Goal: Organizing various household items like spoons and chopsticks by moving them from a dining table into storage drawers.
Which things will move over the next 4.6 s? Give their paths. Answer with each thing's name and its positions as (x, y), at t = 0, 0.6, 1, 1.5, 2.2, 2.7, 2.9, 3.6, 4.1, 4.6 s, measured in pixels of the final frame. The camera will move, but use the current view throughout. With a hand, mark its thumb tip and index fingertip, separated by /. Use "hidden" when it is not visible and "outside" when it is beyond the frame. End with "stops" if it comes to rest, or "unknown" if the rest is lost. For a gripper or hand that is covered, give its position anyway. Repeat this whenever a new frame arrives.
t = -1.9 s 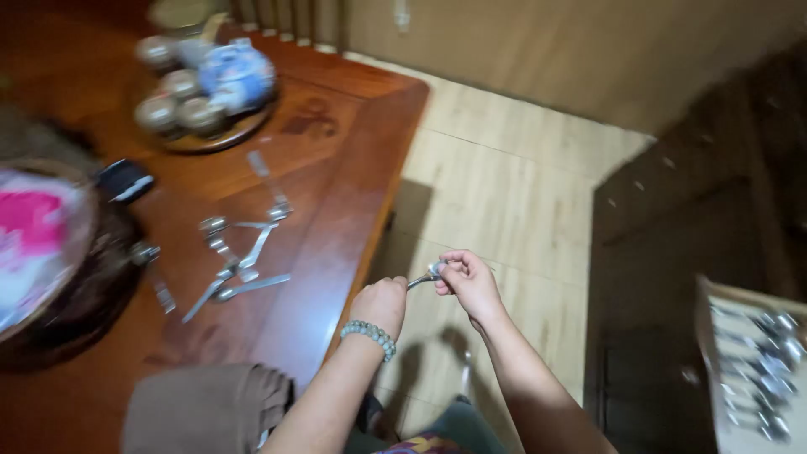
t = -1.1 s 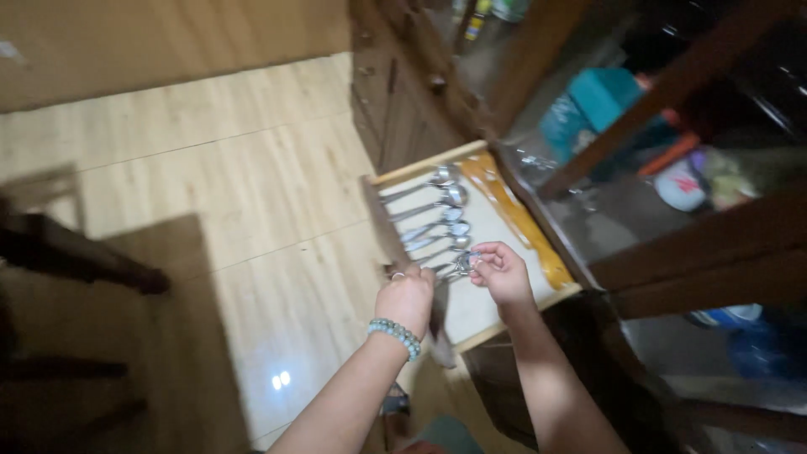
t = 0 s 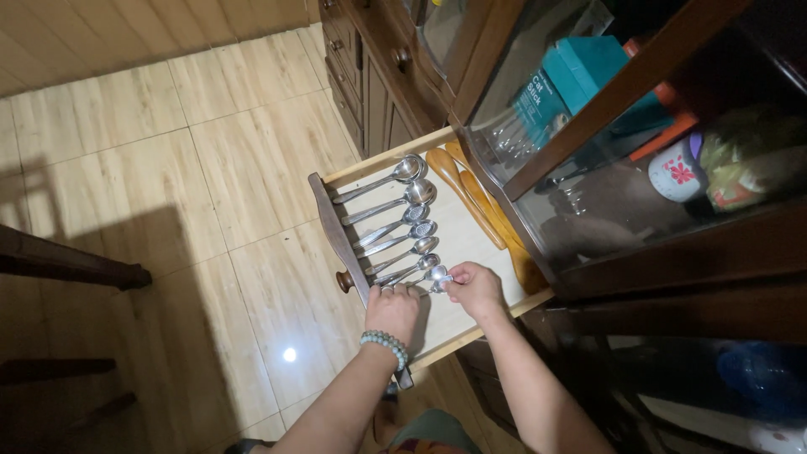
left hand: (406, 297)/(408, 296) (391, 277)/(391, 275) (394, 276)/(396, 268) (394, 283)/(397, 280) (389, 285)/(394, 284) (386, 284)/(389, 280) (394, 285)/(395, 287) (400, 287)/(400, 288) (397, 288)/(396, 287) (399, 296)/(398, 298)
right hand: (448, 288)/(450, 277) (434, 262)/(435, 261) (433, 263)/(435, 264) (432, 266)/(434, 266) (435, 264)/(435, 264) (428, 271)/(432, 270) (437, 282)/(439, 280) (434, 279)/(437, 280) (434, 279)/(439, 277) (445, 286)/(447, 279)

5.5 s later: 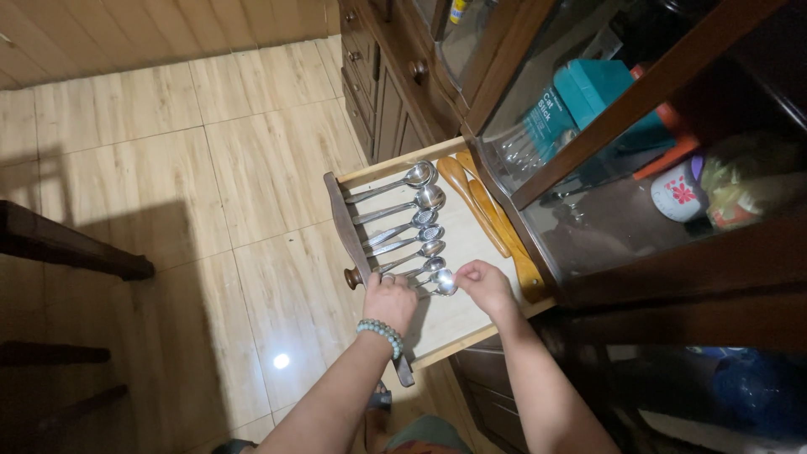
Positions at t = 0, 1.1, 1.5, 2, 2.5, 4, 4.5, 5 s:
small steel spoon: (421, 269) (430, 254) (432, 256) (436, 272) (436, 272) hidden hidden hidden
left hand: (406, 292)/(405, 293) (413, 263)/(417, 261) (412, 264)/(416, 263) (405, 259)/(410, 255) (286, 302)/(288, 283) outside outside outside
right hand: (455, 282)/(458, 278) (447, 253)/(447, 253) (447, 252)/(449, 255) (457, 244)/(462, 243) (343, 257)/(341, 252) outside outside outside

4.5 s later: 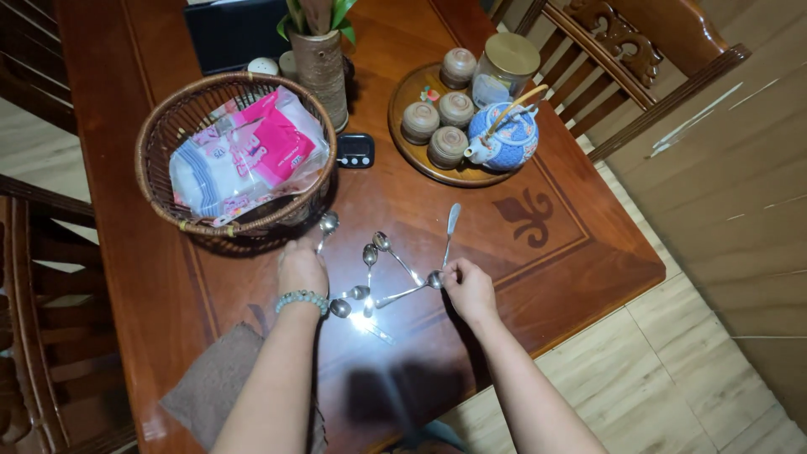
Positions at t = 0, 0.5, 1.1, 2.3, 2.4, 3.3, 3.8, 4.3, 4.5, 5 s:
round-bowled steel spoon: (322, 240) (369, 244) (416, 309) (389, 329) stops
round-bowled steel spoon: (409, 291) (415, 287) (416, 308) (386, 332) stops
small steel teaspoon: (398, 259) (398, 259) (398, 259) (407, 249) (408, 247) (410, 237) (381, 242) (341, 261) (315, 267) (315, 280)
small steel teaspoon: (369, 274) (369, 274) (369, 274) (369, 274) (369, 274) (388, 239) (367, 238) (336, 268) (311, 271) (311, 283)
small steel teaspoon: (349, 294) (349, 294) (349, 294) (349, 294) (349, 294) (349, 294) (349, 294) (349, 294) (349, 294) (308, 287)
small steel teaspoon: (364, 323) (364, 323) (364, 323) (364, 323) (364, 323) (364, 323) (364, 323) (364, 323) (364, 323) (341, 312)
left hand: (319, 258)/(314, 253) (358, 264)/(361, 264) (410, 317)/(411, 305) (357, 285)/(352, 282) (351, 279)/(347, 277) (394, 256)/(380, 238) (379, 246)/(380, 243) (341, 247)/(341, 250) (331, 275)/(319, 269) (328, 292)/(320, 290)
right hand: (446, 277)/(445, 277) (451, 258)/(450, 252) (438, 287)/(442, 276) (426, 271)/(429, 267) (425, 267)/(429, 261) (424, 257)/(428, 260) (399, 265)/(400, 265) (401, 276)/(404, 267) (410, 286)/(414, 280) (354, 314)/(360, 302)

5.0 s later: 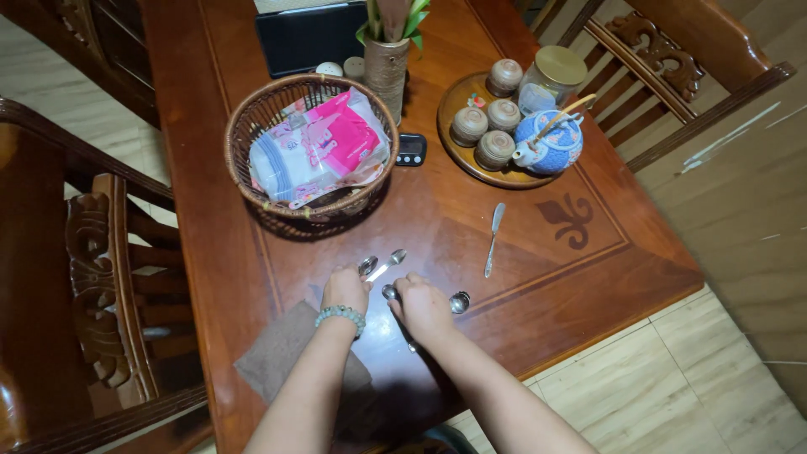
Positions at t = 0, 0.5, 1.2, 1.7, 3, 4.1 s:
round-bowled steel spoon: (453, 306) (453, 306) (453, 306) (453, 306) (468, 306) (470, 283)
round-bowled steel spoon: (454, 308) (454, 308) (454, 308) (454, 308) (470, 308) (472, 285)
small steel teaspoon: (363, 270) (362, 268) (363, 274) (379, 279) (440, 267) (438, 268)
small steel teaspoon: (366, 270) (364, 269) (365, 275) (382, 279) (438, 269) (437, 270)
small steel teaspoon: (382, 267) (370, 253) (376, 261) (397, 271) (485, 251) (498, 246)
small steel teaspoon: (395, 299) (394, 275) (396, 271) (403, 266) (459, 260) (465, 253)
left hand: (368, 284)/(360, 282) (371, 283)/(363, 283) (377, 294)/(371, 289) (394, 304)/(387, 297) (441, 282)/(437, 285) (451, 281)/(448, 276)
right hand: (394, 305)/(401, 295) (394, 279)/(400, 280) (410, 267)/(406, 267) (418, 248)/(404, 245) (475, 290)/(471, 287) (500, 257)/(505, 262)

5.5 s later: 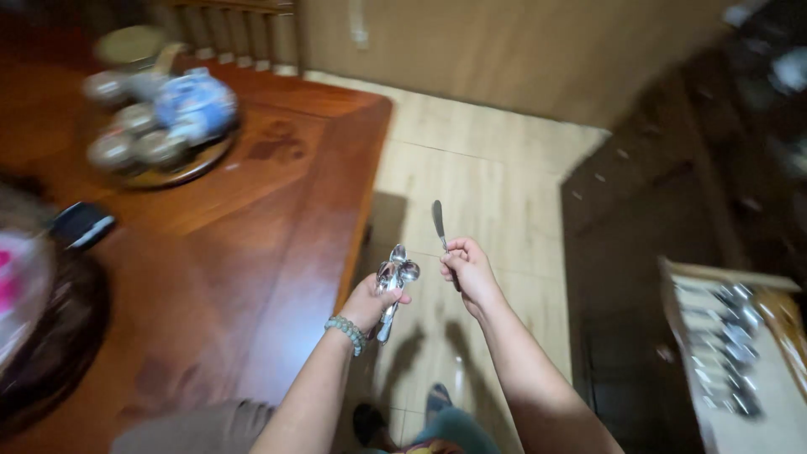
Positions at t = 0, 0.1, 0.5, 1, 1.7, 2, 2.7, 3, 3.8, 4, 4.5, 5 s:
round-bowled steel spoon: (397, 296) (429, 303) (584, 309) (740, 351) (795, 358) (785, 357) (786, 343) stops
round-bowled steel spoon: (396, 300) (428, 306) (582, 311) (741, 354) (795, 360) (785, 359) (786, 345) stops
small steel teaspoon: (386, 280) (433, 283) (674, 279) outside outside outside outside outside outside outside stops
small steel teaspoon: (388, 281) (436, 284) (676, 281) outside outside outside outside outside outside outside stops
small steel teaspoon: (396, 264) (457, 267) (755, 265) outside outside outside outside outside outside outside outside outside
small steel teaspoon: (397, 266) (457, 270) (753, 267) outside outside outside outside outside outside outside outside outside
steel butter knife: (443, 235) (493, 241) (602, 273) (745, 318) (802, 347) (775, 346) (799, 336) outside (750, 328) stops
left hand: (400, 293)/(395, 284) (430, 299)/(424, 290) (569, 309)/(563, 298) (711, 350)/(704, 339) (708, 335)/(695, 330) (711, 330)/(700, 325) (715, 331)/(706, 328) (725, 349)/(714, 341) (684, 334)/(675, 328) (682, 332)/(675, 326) stops
right hand: (446, 258)/(448, 247) (472, 263)/(475, 259) (581, 296)/(581, 284) (721, 339)/(721, 334) (779, 365)/(771, 362) (768, 369)/(757, 362) (766, 352)/(764, 351) (772, 334)/(768, 328) (712, 352)/(709, 347) (712, 350)/(708, 346) (724, 347)/(712, 347) (723, 347)/(713, 346)

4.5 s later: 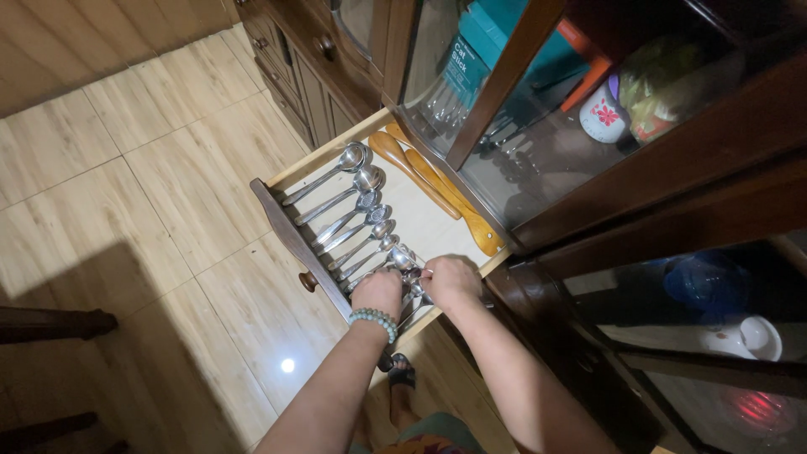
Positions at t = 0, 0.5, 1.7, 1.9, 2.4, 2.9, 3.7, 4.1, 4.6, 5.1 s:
wooden cutlery drawer: (380, 232) (380, 232) (380, 232) (380, 232) (380, 232) (371, 253) (383, 246) (387, 242) (410, 224) (419, 219)
small steel teaspoon: (411, 296) (409, 298) (393, 322) stops
small steel teaspoon: (412, 298) (411, 299) (395, 323) stops
small steel teaspoon: (409, 279) (405, 279) (382, 310) stops
small steel teaspoon: (410, 281) (406, 281) (383, 311) stops
steel butter knife: (420, 262) (413, 265) (422, 228) (421, 232) (422, 252) (427, 250) (451, 257) (451, 257) hidden hidden
left hand: (390, 284)/(392, 285) (388, 286)/(388, 283) (385, 298)/(380, 294) (375, 298)/(365, 293) (344, 298)/(341, 291) (311, 284)/(274, 261) (317, 291)/(333, 290) (337, 274)/(348, 279) (365, 250)/(371, 256) (362, 258)/(352, 244)
right hand: (426, 277)/(422, 279) (424, 280)/(422, 277) (436, 251)/(431, 239) (438, 245)/(430, 238) (438, 263)/(440, 261) (433, 264)/(443, 249) (374, 353)/(344, 324) (393, 339)/(362, 309) (421, 310)/(391, 283) (394, 323)/(383, 288)

